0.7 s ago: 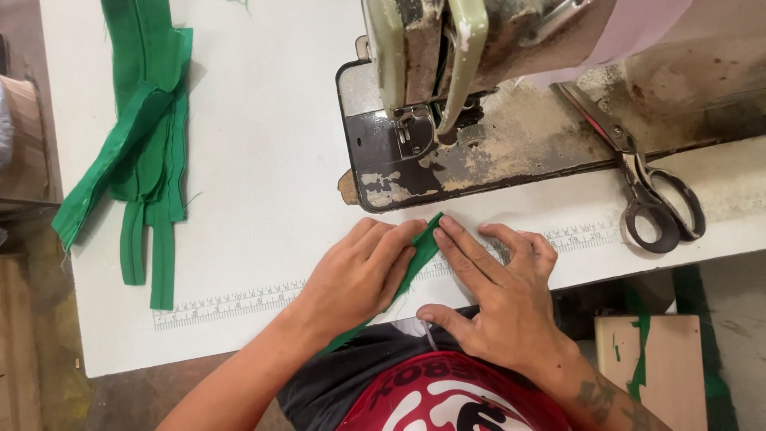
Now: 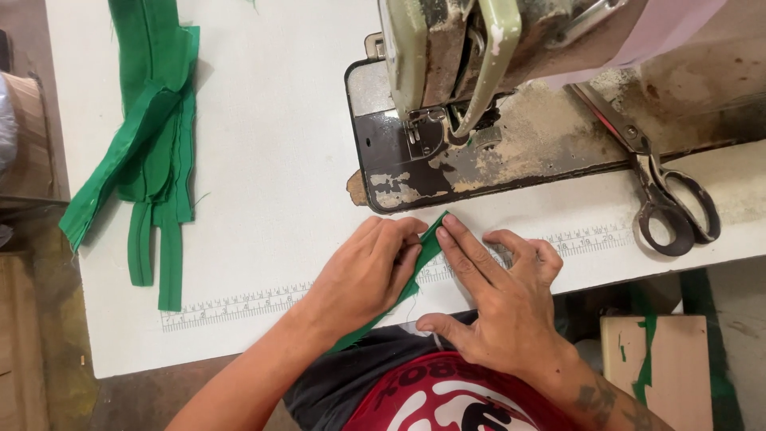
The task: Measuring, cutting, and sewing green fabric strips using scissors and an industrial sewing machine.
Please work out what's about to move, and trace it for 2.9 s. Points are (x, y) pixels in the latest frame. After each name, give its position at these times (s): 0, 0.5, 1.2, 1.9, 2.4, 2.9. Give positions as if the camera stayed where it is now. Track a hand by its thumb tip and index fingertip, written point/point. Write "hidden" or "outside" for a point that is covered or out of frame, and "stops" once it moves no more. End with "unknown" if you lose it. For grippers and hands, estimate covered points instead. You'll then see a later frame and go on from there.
large metal scissors: (645, 169) (645, 169) (610, 349) (544, 342) (533, 334) (619, 177)
folded green fabric strip: (414, 266) (413, 267) (411, 267) (410, 262) (412, 252) (427, 244)
left hand: (420, 250)/(421, 232) (417, 278)/(425, 255) (416, 262)/(416, 255) (414, 263)/(420, 253) (414, 260)/(418, 254) (430, 273)/(430, 260)
right hand: (415, 325)/(440, 233) (536, 260)/(552, 191) (690, 381)/(641, 352) (596, 424)/(558, 343) (562, 423)/(548, 339) (671, 216)/(629, 181)

